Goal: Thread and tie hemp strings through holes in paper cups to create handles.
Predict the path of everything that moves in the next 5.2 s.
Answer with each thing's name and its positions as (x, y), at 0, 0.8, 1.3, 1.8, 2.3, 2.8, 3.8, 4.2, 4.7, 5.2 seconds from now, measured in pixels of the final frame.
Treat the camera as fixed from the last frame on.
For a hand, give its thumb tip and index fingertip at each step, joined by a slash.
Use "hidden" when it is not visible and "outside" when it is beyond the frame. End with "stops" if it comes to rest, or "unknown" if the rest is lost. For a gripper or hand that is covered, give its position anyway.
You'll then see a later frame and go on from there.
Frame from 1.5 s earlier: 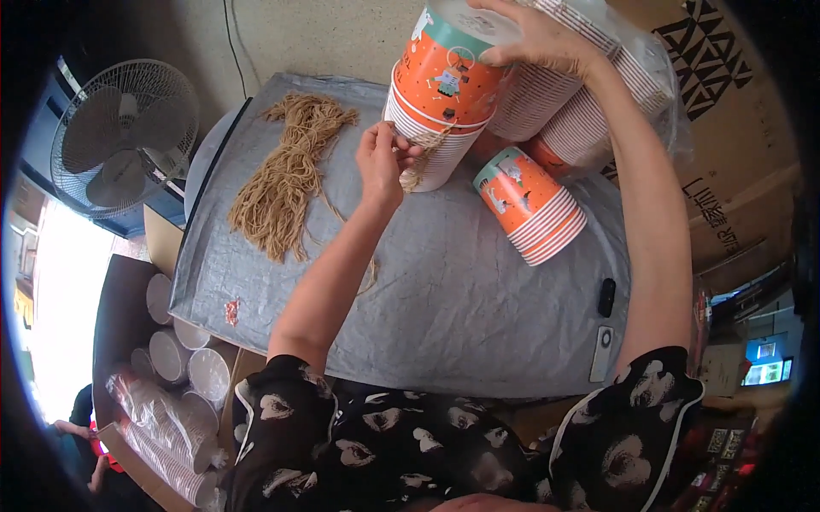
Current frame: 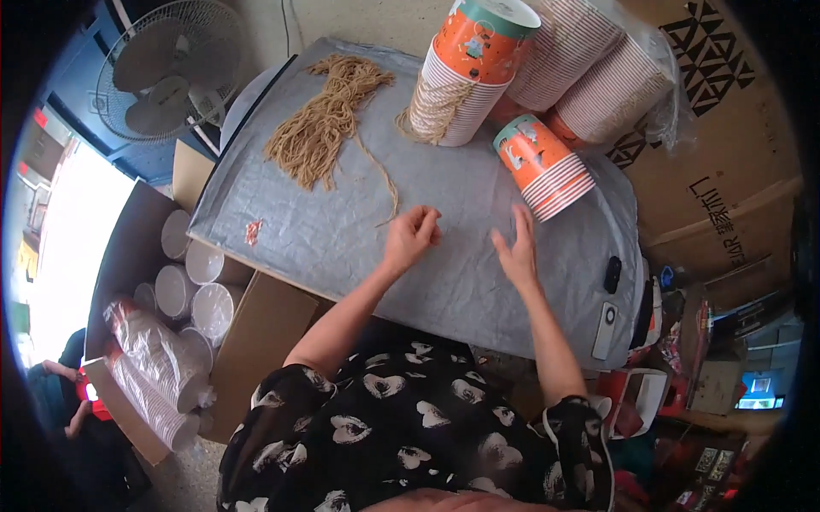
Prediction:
left hand: (433, 211)/(437, 218) (436, 235)/(432, 218) stops
right hand: (496, 231)/(517, 204) (500, 259)/(514, 244) (503, 259)/(514, 246) (499, 266)/(510, 252) (498, 264)/(509, 252) (495, 268)/(507, 254) (464, 234)/(491, 211) (463, 234)/(486, 212) stops

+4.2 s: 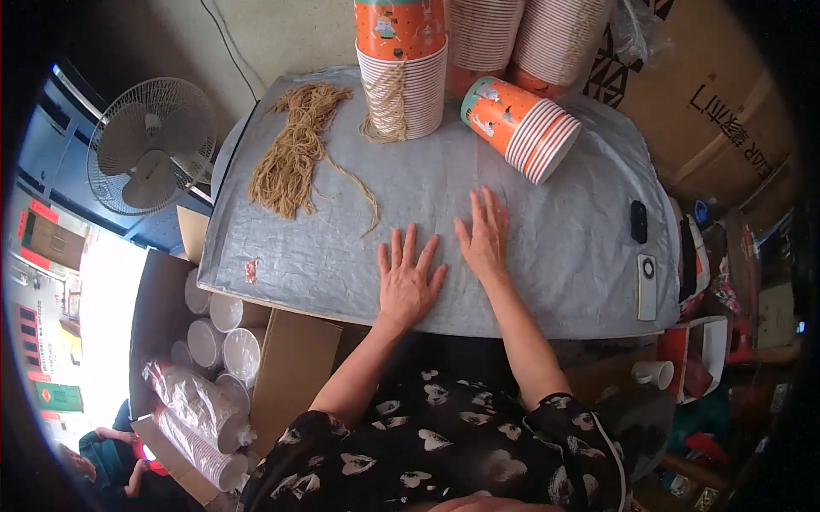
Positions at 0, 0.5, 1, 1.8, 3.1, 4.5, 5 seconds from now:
short stack of orange paper cups: (519, 127) (519, 127) (519, 127) (519, 127) (492, 117) (484, 142) (540, 132)
orange paper cup: hidden hidden hidden hidden hidden (502, 106) (536, 73)
right hand: (458, 221)/(475, 191) (461, 219)/(476, 193) (465, 219)/(477, 197) (499, 205)/(524, 184) (498, 110)/(503, 109) (512, 118)/(518, 113) (553, 77)/(551, 69)

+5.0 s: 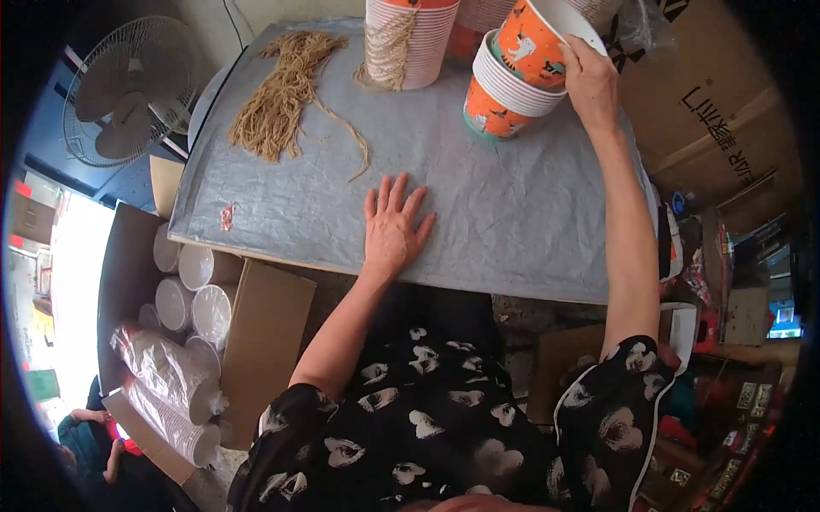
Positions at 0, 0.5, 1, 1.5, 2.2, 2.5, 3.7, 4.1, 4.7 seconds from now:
orange paper cup: (546, 41) (460, 86) (486, 106) (444, 148) (442, 162) (419, 162) (426, 173) (435, 145) (430, 142)
left hand: (429, 218)/(421, 189) (426, 220)/(418, 191) (425, 221)/(417, 193) (407, 199)/(386, 171) (412, 199)/(422, 216) (398, 201)/(392, 194) (391, 207)/(391, 200) (394, 210)/(392, 200) (399, 210)/(392, 190)
right hand: (562, 47)/(560, 40) (469, 139)/(465, 128) (475, 148)/(477, 142) (418, 211)/(426, 183) (459, 217)/(500, 179) (473, 213)/(486, 177) (460, 226)/(480, 189) (473, 176)/(475, 162) (497, 157)/(493, 162)

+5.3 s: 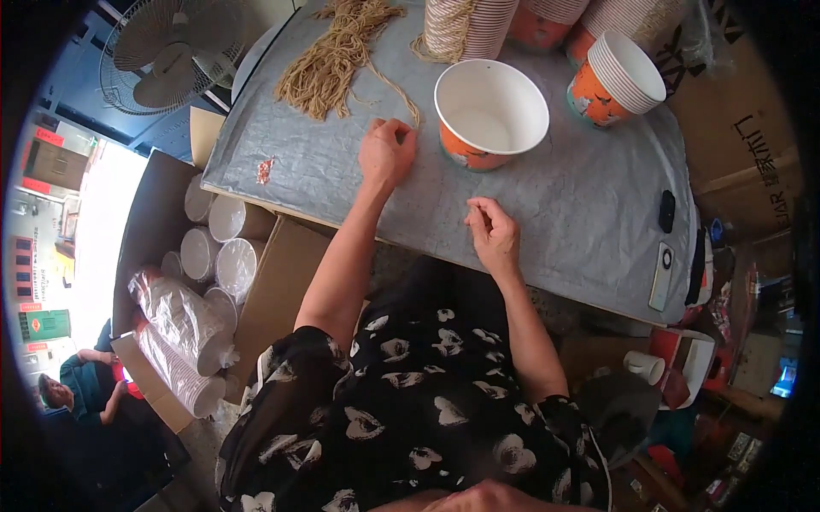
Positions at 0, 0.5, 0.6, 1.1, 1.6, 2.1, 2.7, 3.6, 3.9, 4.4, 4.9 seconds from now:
orange paper cup: (491, 114) (491, 114) (491, 114) (491, 114) (491, 114) (491, 114) (497, 142) (501, 151) (505, 148) (493, 135) (494, 139)
hemp string: (363, 101) (389, 176) (410, 169) (427, 180) (446, 191) (447, 190) (517, 188) (499, 200) (496, 201) (511, 204) (504, 197)
left hand: (411, 134)/(404, 131) (413, 223)/(409, 220) (440, 249)/(436, 244) (461, 255)/(458, 251) (467, 226)/(470, 240) (484, 234)/(479, 232) (474, 204)/(479, 197) (474, 217)/(482, 206) (478, 212)/(487, 202) (481, 199)/(493, 193) (479, 197)/(490, 191)
right hand: (472, 210)/(471, 203) (469, 216)/(465, 202) (462, 225)/(455, 209) (478, 253)/(480, 251) (501, 243)/(500, 242) (525, 233)/(523, 232) (524, 177)/(525, 181) (506, 193)/(508, 197) (504, 196)/(506, 199) (526, 204)/(523, 194) (496, 203)/(497, 198)

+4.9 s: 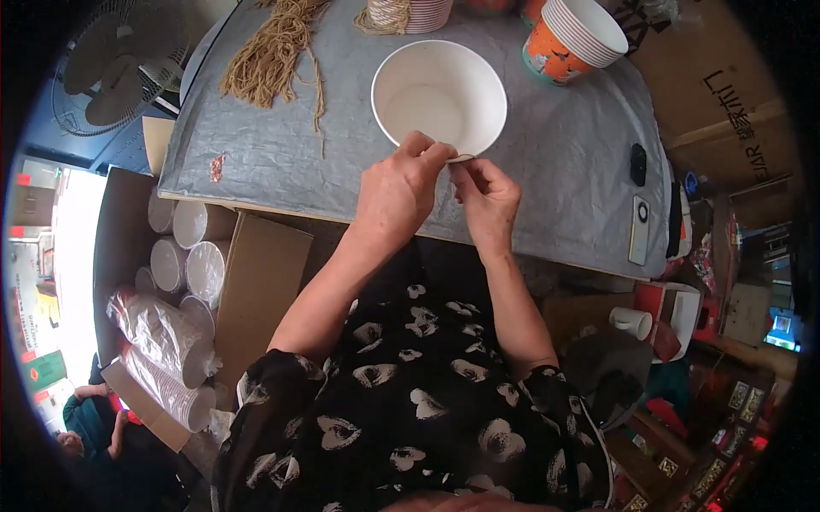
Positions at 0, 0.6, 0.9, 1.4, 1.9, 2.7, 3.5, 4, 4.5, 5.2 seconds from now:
hemp string: (461, 160) (473, 189) (493, 169) (494, 155) (499, 159) (499, 164) (471, 173) (470, 152) (474, 146) (471, 158)
left hand: (433, 163)/(444, 155) (465, 149)/(483, 132) (495, 153)/(485, 174) (492, 138)/(487, 160) (494, 149)/(493, 165) (484, 161)/(485, 163) (463, 173)/(460, 158) (458, 156)/(456, 153) (462, 153)/(463, 151) (458, 161)/(463, 150)
right hand: (453, 167)/(454, 162) (496, 191)/(497, 184) (508, 172)/(508, 169) (531, 148)/(507, 155) (518, 156)/(515, 155) (515, 151)/(507, 158) (481, 155)/(470, 161) (489, 164)/(487, 154) (470, 169)/(475, 153) (474, 170)/(478, 162)

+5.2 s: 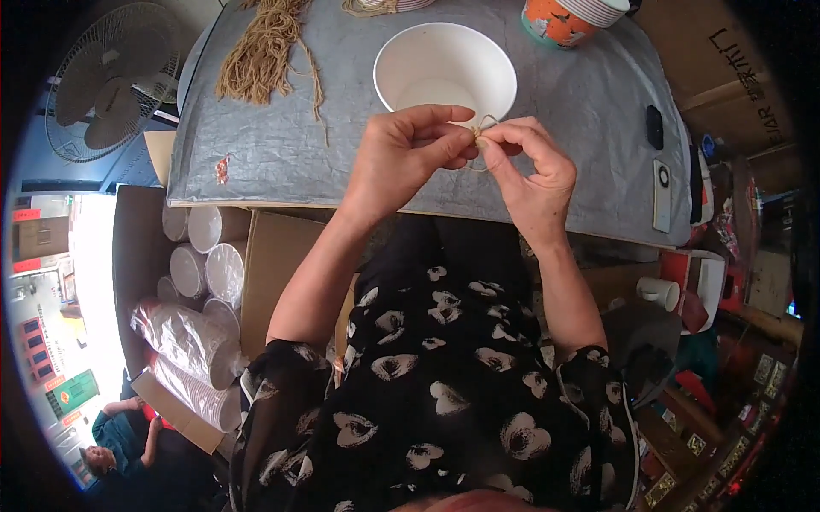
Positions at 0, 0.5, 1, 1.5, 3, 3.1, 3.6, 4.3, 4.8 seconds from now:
hemp string: (479, 129) (479, 131) (480, 133) (481, 134) (475, 147) (478, 150) (483, 148) (476, 147) (475, 148)
left hand: (466, 133)/(470, 122) (467, 135)/(468, 134) (470, 140)/(474, 131) (470, 138)/(471, 133) (472, 150)/(469, 145) (474, 151)/(471, 148) (471, 150)/(470, 146) (476, 151)/(472, 143) (468, 150)/(468, 149)
right hand: (484, 142)/(487, 133) (483, 146)/(487, 140) (486, 144)/(488, 143) (484, 145)/(483, 144) (484, 148)/(482, 147) (484, 150)/(483, 150) (500, 134)/(483, 139) (493, 140)/(482, 139) (489, 141)/(479, 146)

